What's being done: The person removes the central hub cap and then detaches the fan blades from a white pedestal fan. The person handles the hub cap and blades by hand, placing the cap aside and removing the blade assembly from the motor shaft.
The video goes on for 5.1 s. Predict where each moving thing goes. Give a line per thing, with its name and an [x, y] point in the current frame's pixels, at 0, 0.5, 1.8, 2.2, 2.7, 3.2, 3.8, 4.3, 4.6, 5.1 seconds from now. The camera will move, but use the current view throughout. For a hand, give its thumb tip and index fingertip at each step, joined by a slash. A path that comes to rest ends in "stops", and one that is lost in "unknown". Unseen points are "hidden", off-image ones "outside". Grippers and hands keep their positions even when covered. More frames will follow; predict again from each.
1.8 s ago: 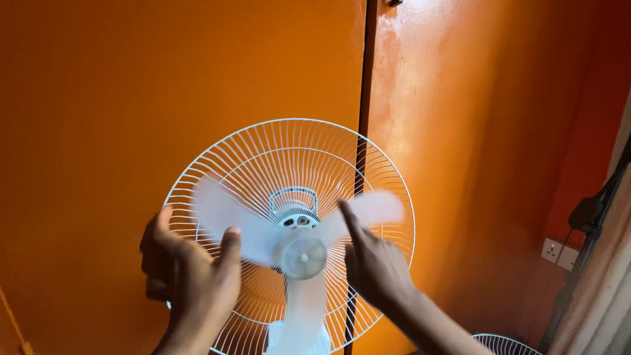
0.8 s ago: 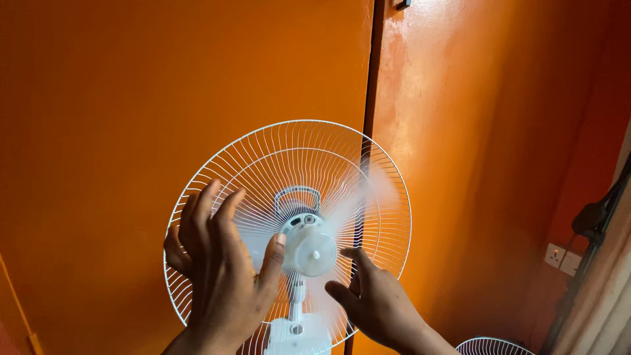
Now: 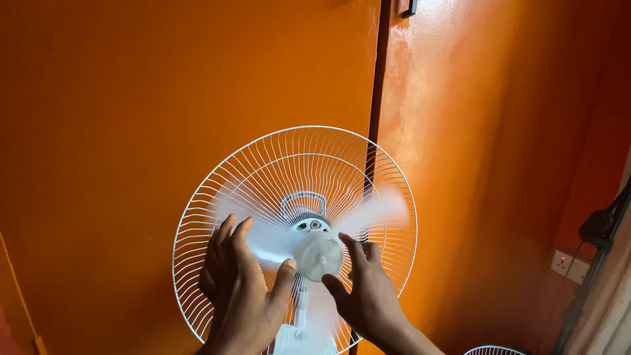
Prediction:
translucent white three-blade fan propeller: [319, 256] [316, 258] [317, 259] [320, 258] [315, 259] [317, 258] [318, 258] [310, 263] [310, 265] [302, 266]
left hand: [291, 262]/[245, 218] [290, 271]/[254, 224] [265, 245]/[227, 214] [272, 256]/[241, 227] [275, 260]/[248, 226] [272, 258]/[243, 224] [297, 294]/[281, 243] [301, 289]/[285, 245] [311, 277]/[297, 224] [310, 276]/[286, 241]
right hand: [325, 281]/[344, 231] [327, 273]/[340, 229] [329, 300]/[339, 285] [337, 295]/[349, 273] [329, 305]/[341, 271] [330, 276]/[347, 248] [327, 314]/[341, 273] [329, 316]/[339, 286] [330, 318]/[339, 295] [352, 315]/[360, 287]

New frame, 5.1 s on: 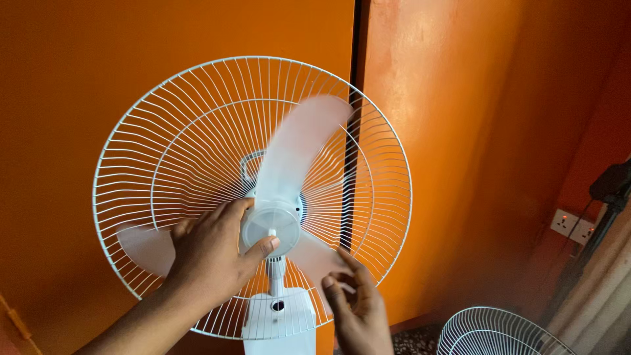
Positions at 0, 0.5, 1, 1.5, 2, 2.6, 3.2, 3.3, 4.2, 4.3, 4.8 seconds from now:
translucent white three-blade fan propeller: [271, 231] [271, 239] [271, 235] [272, 232] [268, 231] [272, 229] [276, 226] [276, 224] [315, 208] [319, 212] [308, 226]
left hand: [276, 242]/[252, 203] [273, 244]/[254, 204] [268, 237]/[248, 217] [267, 233]/[252, 224] [264, 235]/[253, 234] [255, 238]/[255, 250] [265, 241]/[259, 239] [264, 239]/[257, 236] [195, 219]/[204, 234] [187, 216]/[194, 228] [151, 225]/[159, 223]
right hand: [327, 282]/[339, 253] [321, 292]/[339, 273] [336, 281]/[351, 259] [337, 282]/[353, 258] [317, 298]/[340, 269] [315, 292]/[343, 268] [326, 308]/[316, 296] [312, 312]/[310, 305] [375, 279]/[369, 277] [380, 279]/[374, 273] [384, 277]/[380, 271]

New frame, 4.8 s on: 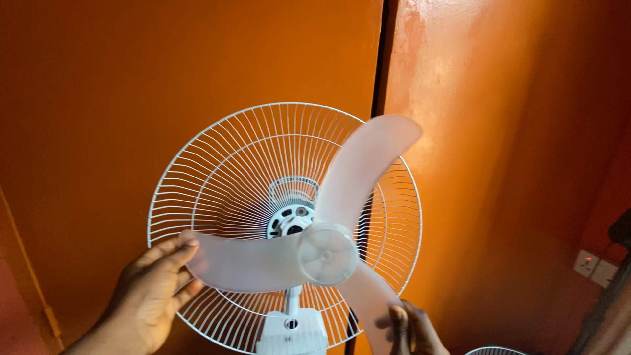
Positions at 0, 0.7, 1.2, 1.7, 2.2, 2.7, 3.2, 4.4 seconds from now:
translucent white three-blade fan propeller: [327, 254] [302, 266] [289, 243] [296, 228] [340, 212] [301, 236] [344, 232] [587, 294]
left hand: [190, 244]/[195, 242] [186, 255]/[187, 271] [159, 246]/[175, 259] [198, 228]/[194, 259] [157, 188]/[314, 230] [278, 229]/[277, 232] [322, 225]/[323, 224] [495, 296]/[455, 296]
right hand: [397, 312]/[393, 305] [384, 308]/[383, 307] [397, 318]/[381, 291] [417, 318]/[371, 300] [369, 343]/[381, 315] [316, 345]/[339, 327] outside/[401, 350] outside

